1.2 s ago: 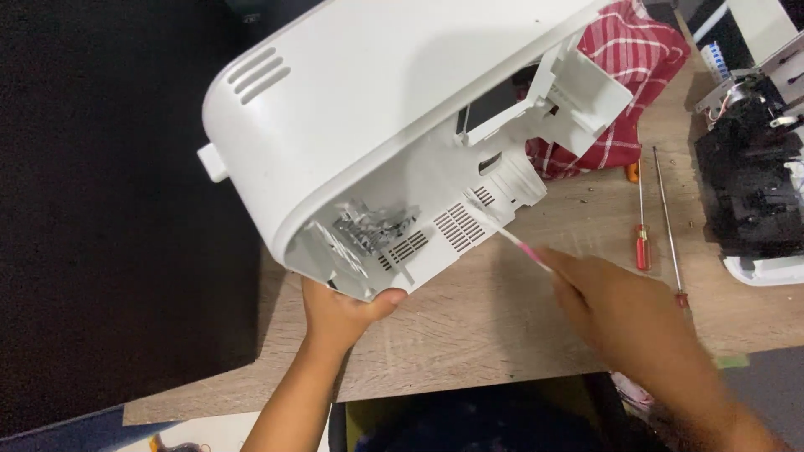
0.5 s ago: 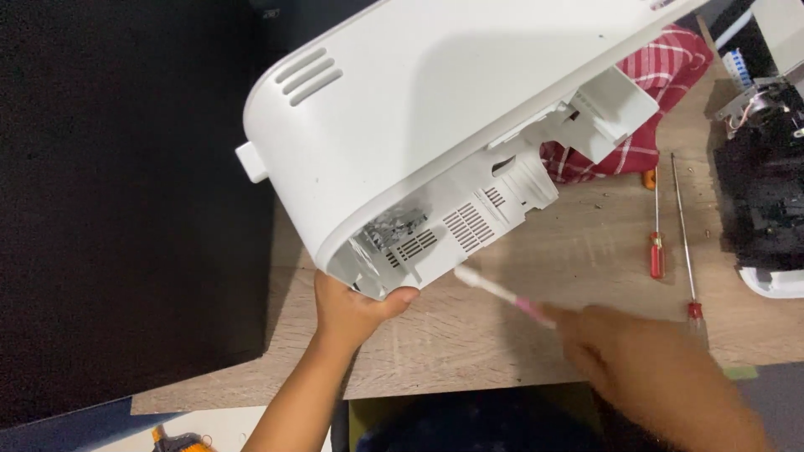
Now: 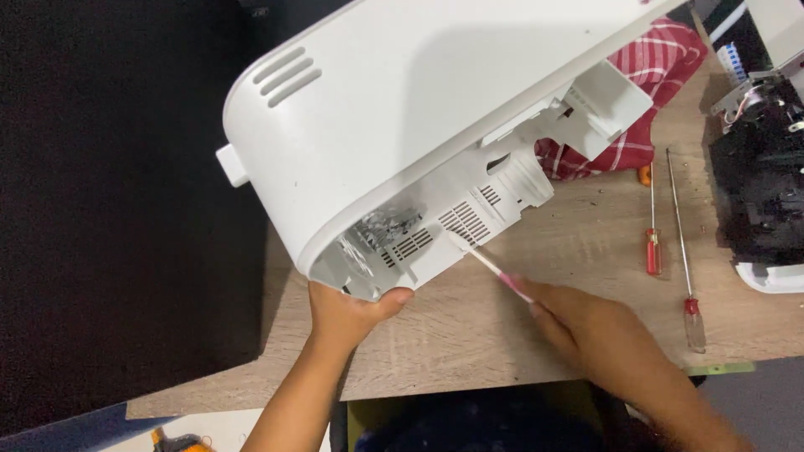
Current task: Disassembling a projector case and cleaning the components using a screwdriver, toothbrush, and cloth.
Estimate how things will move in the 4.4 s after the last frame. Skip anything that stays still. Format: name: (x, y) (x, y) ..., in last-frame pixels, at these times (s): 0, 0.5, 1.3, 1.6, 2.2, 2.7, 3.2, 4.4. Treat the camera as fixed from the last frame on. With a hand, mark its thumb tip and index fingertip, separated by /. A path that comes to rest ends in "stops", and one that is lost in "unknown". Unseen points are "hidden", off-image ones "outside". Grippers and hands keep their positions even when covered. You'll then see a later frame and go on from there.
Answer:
white projector case: (421, 132) (427, 129) (425, 132) (421, 131) (414, 129) (410, 135) (409, 133) (436, 112)
pink and white toothbrush: (506, 279) (479, 292) (495, 292) (502, 306) (508, 318) (667, 240) (656, 240) (653, 248)
left hand: (405, 292)/(356, 238) (407, 288)/(368, 240) (406, 290)/(369, 247) (406, 289)/(356, 235) (401, 291)/(333, 224) (399, 293)/(333, 227) (399, 290)/(337, 230) (404, 287)/(354, 226)
right hand: (537, 313)/(514, 275) (515, 318)/(487, 290) (533, 328)/(502, 294) (537, 330)/(503, 295) (547, 341)/(515, 310) (695, 274)/(678, 240) (686, 284)/(653, 235) (533, 296)/(527, 261)

